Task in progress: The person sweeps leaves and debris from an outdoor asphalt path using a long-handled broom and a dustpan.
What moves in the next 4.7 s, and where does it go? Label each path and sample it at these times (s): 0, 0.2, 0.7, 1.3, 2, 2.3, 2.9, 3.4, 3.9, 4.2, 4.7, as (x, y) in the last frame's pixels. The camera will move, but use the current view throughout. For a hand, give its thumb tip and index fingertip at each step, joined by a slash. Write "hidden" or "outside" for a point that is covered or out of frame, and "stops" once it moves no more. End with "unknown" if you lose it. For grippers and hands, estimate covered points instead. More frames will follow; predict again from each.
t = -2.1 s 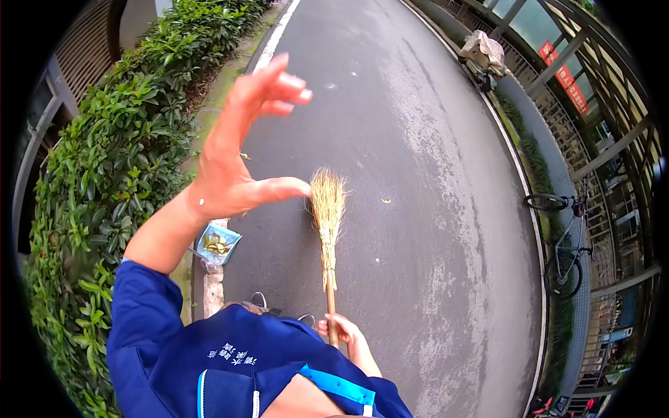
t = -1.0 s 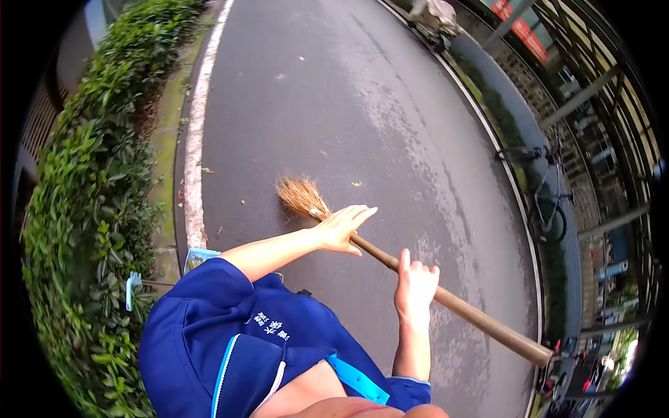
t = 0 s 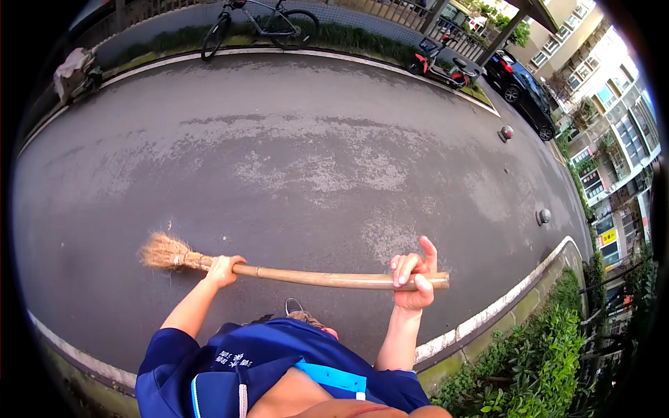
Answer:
straw broom with bamboo handle: (240, 269) (232, 232) (208, 279) (111, 293) (94, 258) (60, 272) (32, 227) (35, 237) hidden hidden hidden
left hand: (235, 273)/(242, 263) (240, 237)/(248, 226) (228, 279)/(226, 276) (135, 270)/(130, 268) (125, 267)/(119, 259) (82, 276)/(77, 273) (54, 222)/(51, 216) (50, 244)/(48, 240) (41, 204)/(39, 198) (42, 240)/(39, 236) unknown
right hand: (415, 276)/(424, 235) (393, 283)/(395, 266) (302, 288)/(297, 278) (159, 269)/(145, 256) (103, 157)/(96, 151) (63, 176)/(60, 176) unknown

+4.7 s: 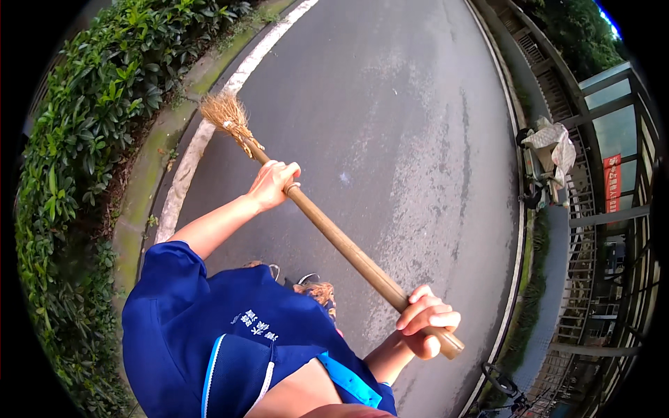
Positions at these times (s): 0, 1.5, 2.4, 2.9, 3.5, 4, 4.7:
straw broom with bamboo handle: (289, 189) (371, 56) (442, 82) (406, 67) (390, 55) (365, 36) (330, 66)
left hand: (296, 189)/(296, 179) (365, 93)/(369, 82) (430, 109)/(433, 108) (392, 88)/(396, 87) (380, 77)/(382, 74) (356, 55)/(360, 52) (316, 94)/(316, 88)
right hand: (430, 340)/(433, 318) (469, 52)/(472, 46) (492, 100)/(487, 102) (482, 100)/(479, 102) (459, 72)/(457, 72) (441, 55)/(439, 54) (428, 49)/(423, 46)

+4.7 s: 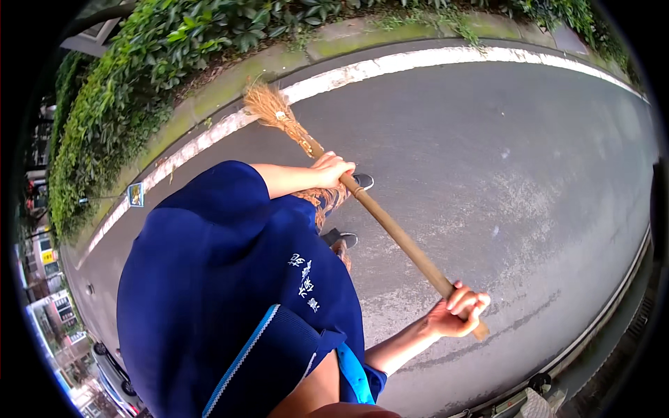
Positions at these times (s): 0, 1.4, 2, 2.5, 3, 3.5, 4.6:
straw broom with bamboo handle: (345, 179) (216, 241) (154, 232) (139, 241) (124, 221) (116, 239) (126, 284)
left hand: (341, 180)/(347, 173) (261, 235)/(262, 232) (184, 229)/(180, 225) (163, 236)/(162, 232) (150, 211)/(149, 208) (141, 236)/(138, 235) (146, 281)/(146, 281)
right hand: (476, 309)/(478, 297) (196, 411)/(199, 410) (130, 381)/(132, 376) (149, 317)/(147, 318) (116, 291)/(117, 293) (96, 323)/(94, 323) (122, 355)/(120, 356)

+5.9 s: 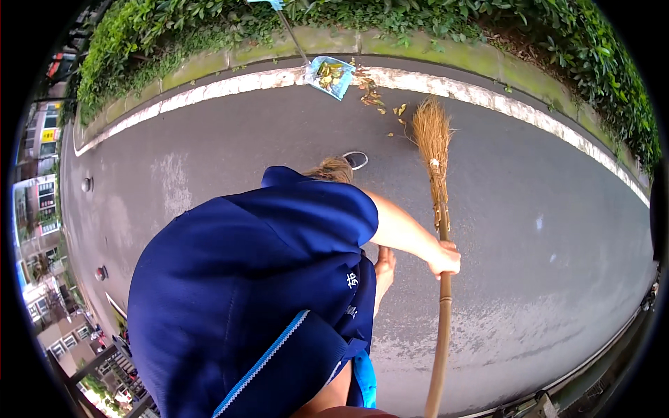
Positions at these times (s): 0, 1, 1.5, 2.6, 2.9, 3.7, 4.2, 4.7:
straw broom with bamboo handle: (445, 266) (382, 197) (364, 167) (317, 189) (290, 179) (326, 156) (300, 164) (299, 177)
blue long-handled dustpan: (329, 76) (329, 76) (329, 76) (328, 78) (326, 76) (313, 68) (307, 68) (293, 82)
left hand: (437, 276)/(442, 272) (331, 64)/(330, 58) (254, 30)/(257, 10) (273, 32)/(276, 28) (275, 30)/(277, 26) (256, 23)/(257, 22) (253, 30)/(255, 27) (229, 47)/(233, 42)
right hand: (370, 253)/(385, 242) (375, 184)/(379, 187) (383, 148)/(370, 143) (320, 168)/(351, 172) (285, 159)/(315, 156) (326, 136)/(355, 125) (293, 169)/(320, 142) (292, 175)/(319, 156)

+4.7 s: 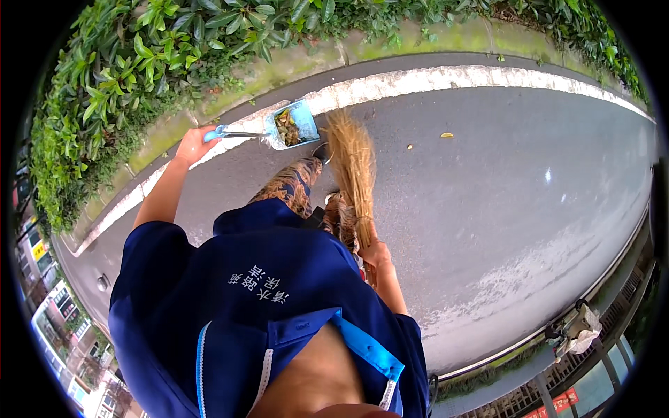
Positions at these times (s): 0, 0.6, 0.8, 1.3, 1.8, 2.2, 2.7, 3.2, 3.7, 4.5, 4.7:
straw broom with bamboo handle: (368, 251) (411, 267) (423, 252) (364, 273) (362, 266) (338, 265) (306, 265) (303, 278) (355, 243) (510, 198) (541, 174)
blue long-handled dustpan: (292, 125) (330, 116) (352, 117) (352, 115) (357, 116) (357, 117) (414, 133) (434, 182) (437, 169) (492, 81) (493, 66)
left hand: (218, 141)/(218, 129) (260, 116)/(261, 103) (299, 107)/(302, 95) (333, 95)/(338, 84) (337, 89)/(341, 78) (338, 83)/(343, 73) (437, 106)/(450, 101) (486, 160)/(495, 158) (504, 115)/(501, 113) (529, 31)/(523, 28) (521, 17)/(516, 12)
right hand: (362, 253)/(376, 221) (410, 246)/(438, 233) (424, 234)/(448, 225) (356, 267)/(380, 246) (358, 252)/(384, 232) (324, 264)/(355, 257) (311, 265)/(325, 258) (309, 277)/(313, 267) (373, 253)/(374, 245) (521, 192)/(513, 188) (548, 161)/(539, 160)

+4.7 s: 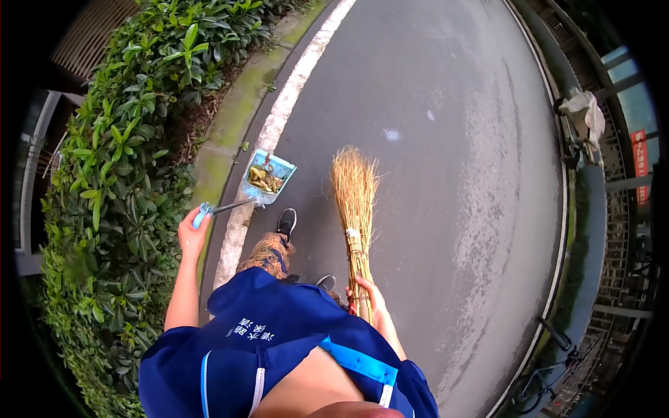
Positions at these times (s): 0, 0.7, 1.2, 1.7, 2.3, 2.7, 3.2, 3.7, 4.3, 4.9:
straw broom with bamboo handle: (361, 293) (357, 152) (369, 68) (392, 28) (408, 8) outside outside outside outside outside
blue long-handled dustpan: (267, 178) (284, 87) (316, 36) (337, 7) outside outside outside outside outside outside
left hand: (205, 214)/(200, 207) (234, 100)/(230, 99) (260, 40)/(255, 37) (307, 8)/(303, 8) outside outside outside outside outside outside
right hand: (354, 277)/(351, 278) (352, 142)/(352, 144) (364, 58)/(363, 63) (388, 21)/(388, 27) (406, 5)/(402, 8) outside outside outside outside outside

